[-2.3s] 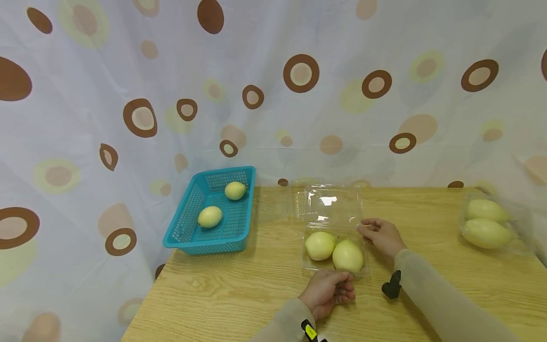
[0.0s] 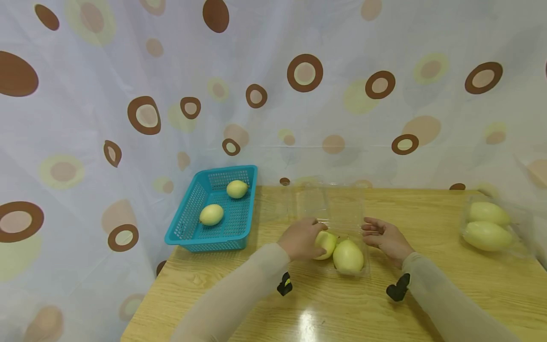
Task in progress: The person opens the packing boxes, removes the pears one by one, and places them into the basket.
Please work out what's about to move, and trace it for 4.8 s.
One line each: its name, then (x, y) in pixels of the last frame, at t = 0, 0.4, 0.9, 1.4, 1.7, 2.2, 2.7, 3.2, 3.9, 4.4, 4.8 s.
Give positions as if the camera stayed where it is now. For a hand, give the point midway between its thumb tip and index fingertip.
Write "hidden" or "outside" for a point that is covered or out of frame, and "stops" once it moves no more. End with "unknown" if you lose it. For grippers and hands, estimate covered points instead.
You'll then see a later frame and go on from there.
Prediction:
small yellow pear: (325, 245) (328, 245) (329, 244) (328, 244) (328, 242) (316, 235) (292, 222) (262, 210) (237, 202) (233, 208) (232, 205)
left hand: (330, 237) (333, 243) (334, 243) (334, 241) (333, 239) (321, 233) (298, 221) (271, 208) (246, 201) (242, 205) (243, 200)

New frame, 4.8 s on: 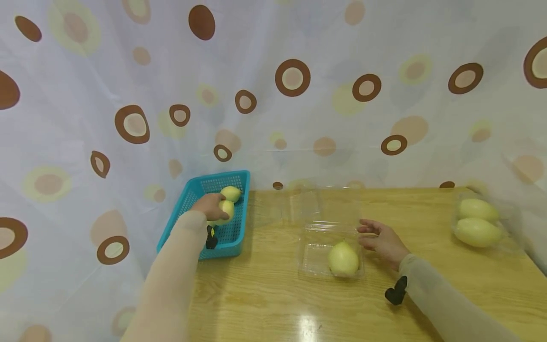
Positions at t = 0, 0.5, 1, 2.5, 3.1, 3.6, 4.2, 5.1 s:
small yellow pear: (225, 211) (229, 211) (231, 219) (229, 229) stops
left hand: (236, 205) (239, 206) (241, 214) (240, 205) (249, 204) (295, 227) (327, 238) (345, 245)

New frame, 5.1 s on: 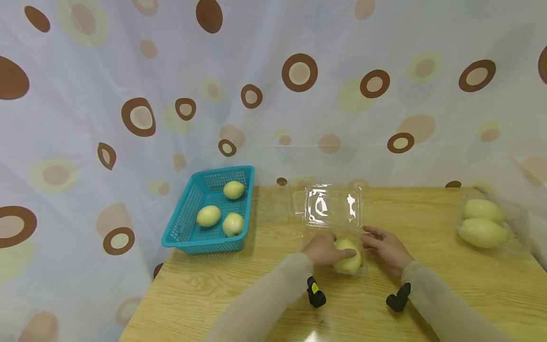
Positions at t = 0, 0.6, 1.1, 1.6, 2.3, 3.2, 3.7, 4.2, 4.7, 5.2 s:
large yellow pear: (347, 256) (347, 257) (347, 256) (347, 256) (342, 251) (314, 228) (284, 210) (262, 208) (234, 199) (215, 193)
left hand: (348, 242) (351, 251) (351, 251) (350, 248) (347, 242) (320, 219) (292, 202) (270, 200) (241, 192) (224, 188)

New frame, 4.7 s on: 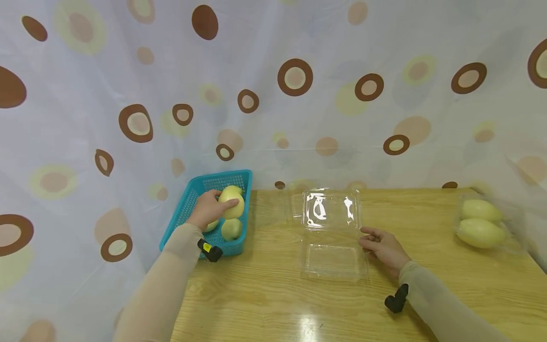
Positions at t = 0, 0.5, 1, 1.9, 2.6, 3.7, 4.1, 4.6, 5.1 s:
large yellow pear: (232, 203) (213, 197) (215, 206) (221, 212) (230, 212) (224, 216) stops
left hand: (239, 196) (222, 192) (224, 201) (230, 207) (234, 209) (291, 222) (304, 242) (306, 251) (310, 254)

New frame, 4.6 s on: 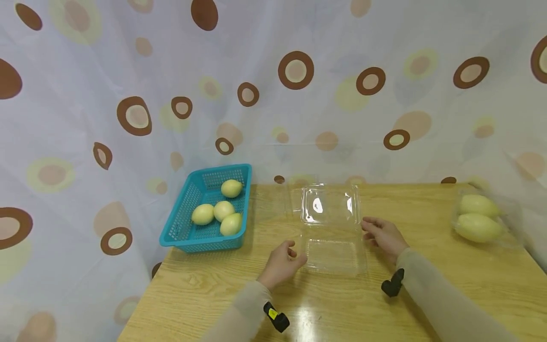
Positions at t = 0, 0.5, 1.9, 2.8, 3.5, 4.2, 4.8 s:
clear plastic clamshell box: (332, 230) (333, 230) (362, 229) (382, 221) (378, 212) (367, 201) (363, 200)
left hand: (306, 246) (309, 249) (325, 235) (358, 232) (352, 222) stops
right hand: (365, 217) (361, 218) (387, 228) (401, 227) (392, 221) (378, 212) (376, 209)

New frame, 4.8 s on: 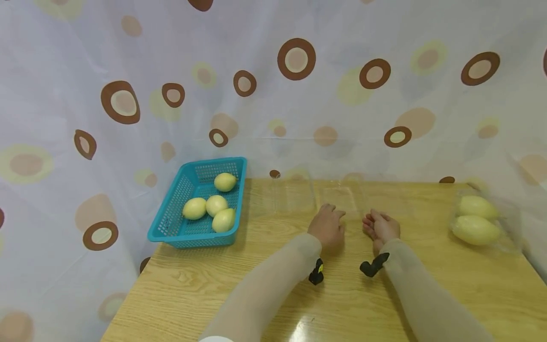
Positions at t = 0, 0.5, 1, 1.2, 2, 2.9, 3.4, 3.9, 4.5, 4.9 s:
clear plastic clamshell box: (361, 199) (360, 198) (357, 197) (357, 197) (372, 197) stops
clear plastic box with two pears: (479, 220) (479, 220) (479, 220) (479, 220) (479, 220) (479, 220) (480, 219) (479, 220) (473, 225) (464, 234)
left hand: (347, 216) (346, 214) (342, 212) (341, 211) (359, 212) (395, 222) (405, 225) (406, 228) (410, 235) (418, 241)
right hand: (374, 208) (373, 208) (373, 209) (374, 210) (379, 214) (442, 206) (481, 203) (485, 211) (479, 215) (471, 226)

